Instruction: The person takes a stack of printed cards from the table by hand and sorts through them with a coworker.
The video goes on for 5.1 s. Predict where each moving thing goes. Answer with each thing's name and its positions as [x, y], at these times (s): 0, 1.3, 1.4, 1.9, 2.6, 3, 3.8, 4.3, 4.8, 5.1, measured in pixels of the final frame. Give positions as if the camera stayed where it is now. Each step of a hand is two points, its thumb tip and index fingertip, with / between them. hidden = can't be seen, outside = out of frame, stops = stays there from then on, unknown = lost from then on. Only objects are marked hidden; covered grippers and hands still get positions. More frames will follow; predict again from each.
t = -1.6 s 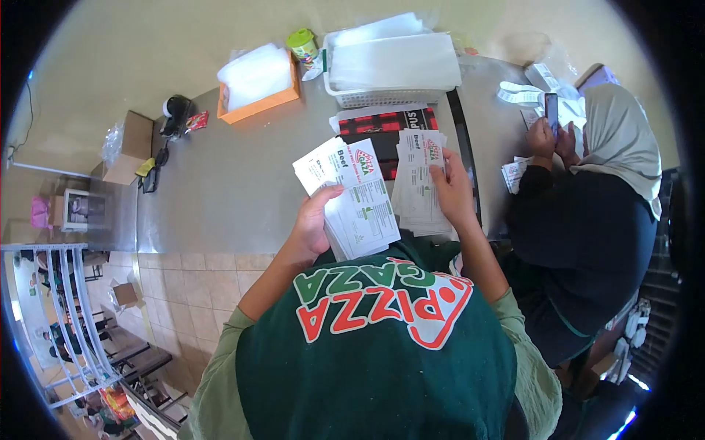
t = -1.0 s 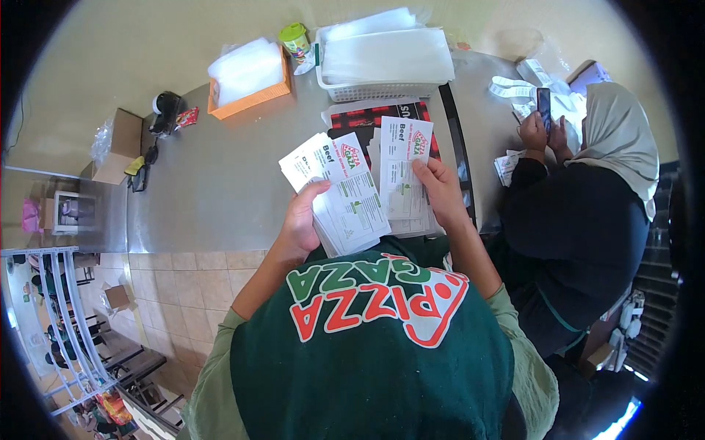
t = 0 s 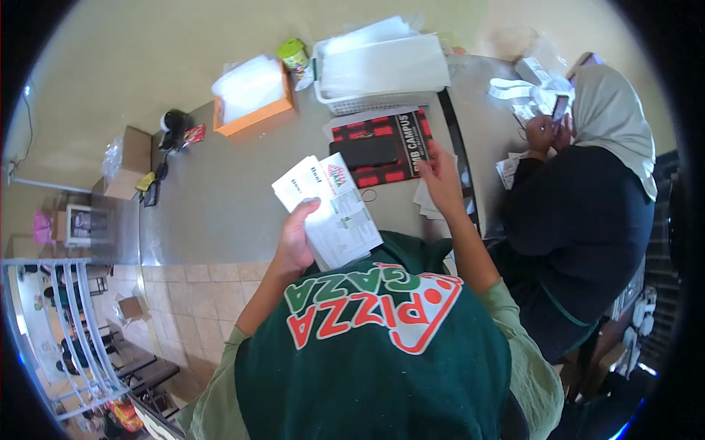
small batch of printed Pizza Gaza cards: hidden [388, 179] [372, 167] [371, 189] [366, 170] [368, 171] [370, 168] [378, 188] [366, 175] [387, 185]
left hand: [316, 203]/[331, 190] [325, 206]/[333, 188] [328, 207]/[336, 188] [321, 202]/[333, 190] [327, 205]/[336, 187] [329, 207]/[338, 189] [332, 204]/[339, 186] [328, 205]/[341, 185] stops
right hand: [418, 169]/[431, 147] [397, 178]/[399, 156] [376, 189]/[376, 179] [382, 182]/[389, 166] [351, 206]/[363, 193] [358, 201]/[368, 197] [359, 203]/[369, 186] [386, 186]/[387, 169] [357, 202]/[367, 194] [387, 184]/[397, 175]

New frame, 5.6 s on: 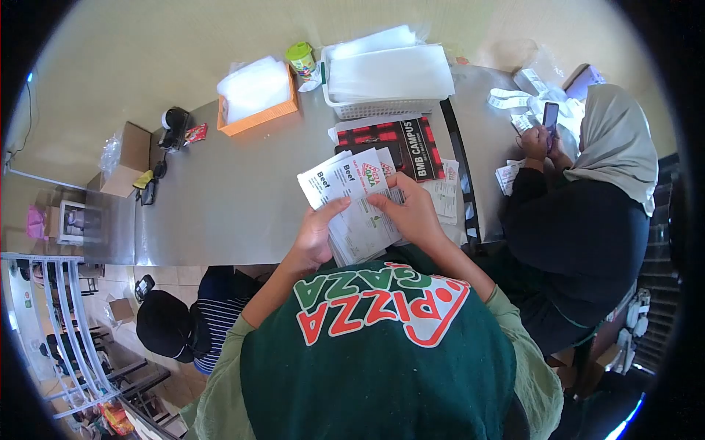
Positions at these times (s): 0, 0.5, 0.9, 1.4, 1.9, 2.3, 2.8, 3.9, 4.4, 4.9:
thick stack of printed Pizza Gaza cards: [349, 207] [348, 210] [341, 214] [349, 213] [342, 216] [351, 212] [350, 209] [331, 211] [330, 211] [337, 206]
small batch of printed Pizza Gaza cards: [383, 181] [383, 183] [388, 191] [382, 183] [383, 194] [391, 180] [385, 175] [476, 180] [398, 222] [372, 189]
left hand: [344, 202]/[353, 186] [345, 203]/[353, 188] [337, 203]/[351, 190] [348, 205]/[354, 190] [338, 204]/[350, 191] [346, 203]/[354, 190] [343, 201]/[354, 190] [319, 197]/[344, 180] [317, 202]/[344, 180] [338, 184]/[357, 173]
right hand: [376, 198]/[382, 189] [394, 194]/[387, 183] [394, 189]/[399, 186] [378, 205]/[384, 196] [398, 190]/[395, 184] [395, 196]/[393, 187] [375, 202]/[384, 194] [486, 176]/[486, 162] [417, 230]/[413, 217] [373, 188]/[371, 167]

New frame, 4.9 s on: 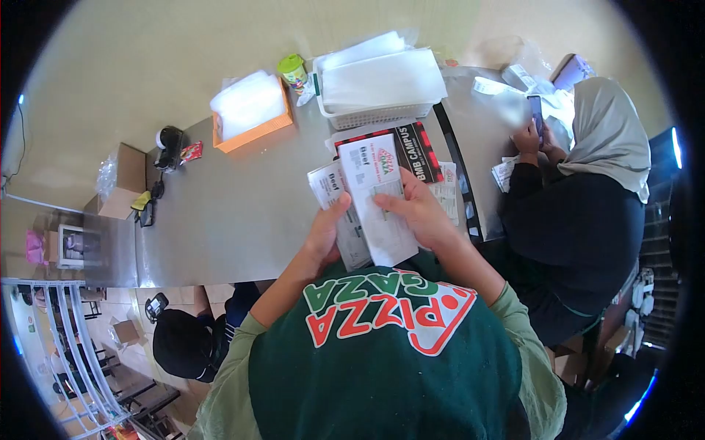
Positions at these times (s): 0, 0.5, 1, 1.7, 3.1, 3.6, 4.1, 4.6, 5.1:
loose pile of printed Pizza Gaza cards: [445, 192] [445, 192] [430, 194] [424, 196] [428, 200] [444, 192] [465, 199] [440, 198] [436, 205]
left hand: [345, 197]/[360, 184] [321, 196]/[340, 182] [333, 198]/[353, 185] [325, 207]/[343, 195] unknown
right hand: [379, 198]/[375, 177] [425, 199]/[431, 178] [440, 191]/[452, 188] [432, 184]/[452, 169] [434, 179]/[444, 171] [452, 181]/[452, 180] [466, 185]/[465, 180] [442, 206]/[443, 194] [442, 207]/[441, 202]

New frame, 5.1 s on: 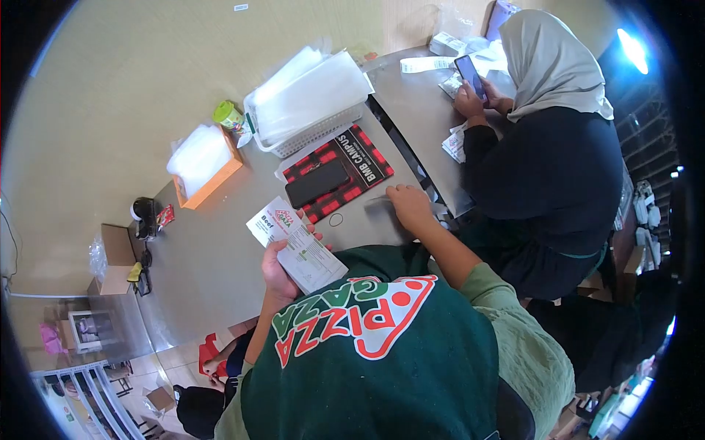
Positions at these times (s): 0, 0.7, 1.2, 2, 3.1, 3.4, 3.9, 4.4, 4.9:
thick stack of printed Pizza Gaza cards: [297, 245] [300, 248] [303, 238] [308, 226] [316, 223] [309, 224] [314, 225] [308, 227] [309, 229]
loose pile of printed Pizza Gaza cards: [380, 201] [379, 200] [334, 209] hidden hidden hidden hidden hidden hidden
left hand: [285, 242]/[302, 215] [293, 242]/[303, 216] [302, 221]/[303, 204] [301, 217]/[317, 203] [305, 217]/[314, 205] [293, 215]/[306, 203] [306, 218]/[311, 203] stops
right hand: [395, 199]/[393, 195] [396, 205]/[392, 197] [333, 214]/[323, 187] [319, 221]/[316, 181] [330, 198]/[330, 183] [349, 183]/[348, 162] [334, 205]/[339, 199] [363, 181]/[358, 170] [335, 207]/[339, 201]

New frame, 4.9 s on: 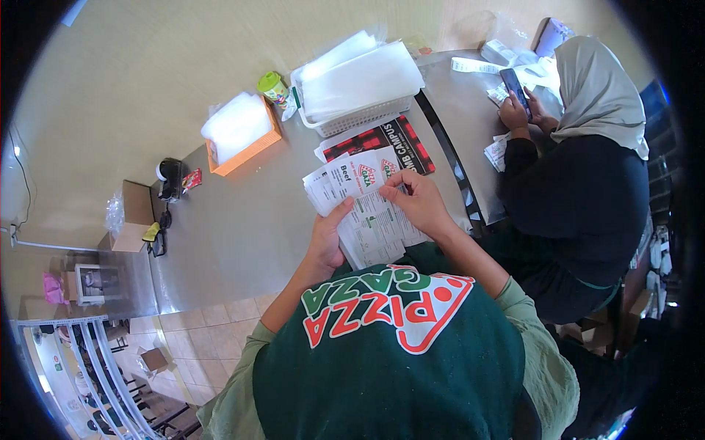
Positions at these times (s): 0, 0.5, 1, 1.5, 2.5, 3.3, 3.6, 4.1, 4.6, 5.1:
right hand: [383, 194]/[386, 189] [386, 192]/[388, 189] [391, 198]/[391, 191] [398, 190]/[400, 184] [369, 206]/[371, 189] [375, 201]/[381, 193] [386, 192]/[391, 186] [377, 198]/[380, 186] [404, 174]/[401, 158] [381, 198]/[387, 191]

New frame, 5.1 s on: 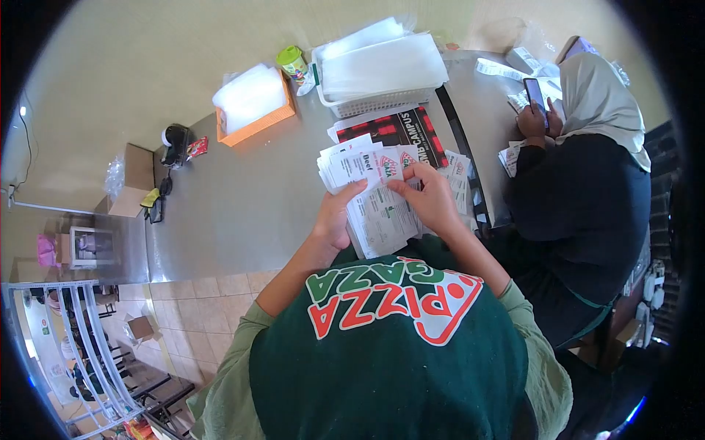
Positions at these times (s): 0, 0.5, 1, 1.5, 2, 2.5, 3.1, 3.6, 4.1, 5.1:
right hand: [395, 184]/[402, 178] [409, 178]/[408, 168] [423, 169]/[430, 154] [469, 177]/[485, 157] [391, 183]/[397, 152] [382, 189]/[385, 178] [423, 165]/[422, 155] [393, 181]/[400, 181] [467, 159]/[471, 155] [387, 190]/[391, 176]

